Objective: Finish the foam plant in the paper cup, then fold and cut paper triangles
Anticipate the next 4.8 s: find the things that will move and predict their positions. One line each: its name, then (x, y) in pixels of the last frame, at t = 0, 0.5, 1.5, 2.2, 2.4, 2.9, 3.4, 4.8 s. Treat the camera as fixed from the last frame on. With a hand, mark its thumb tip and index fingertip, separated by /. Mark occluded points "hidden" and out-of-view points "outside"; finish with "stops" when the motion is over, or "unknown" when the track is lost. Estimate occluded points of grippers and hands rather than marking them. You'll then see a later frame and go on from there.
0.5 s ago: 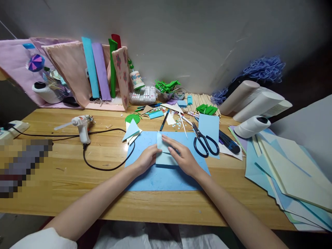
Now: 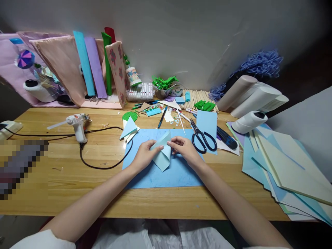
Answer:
light blue paper square: (163, 151) (165, 153) (165, 159) stops
left hand: (164, 146)/(164, 147) (165, 148)/(164, 151) (165, 149)/(158, 157) (164, 149)/(160, 158) (164, 149)/(161, 158) (164, 148)/(162, 156) (164, 148)/(162, 157) (163, 147)/(159, 155)

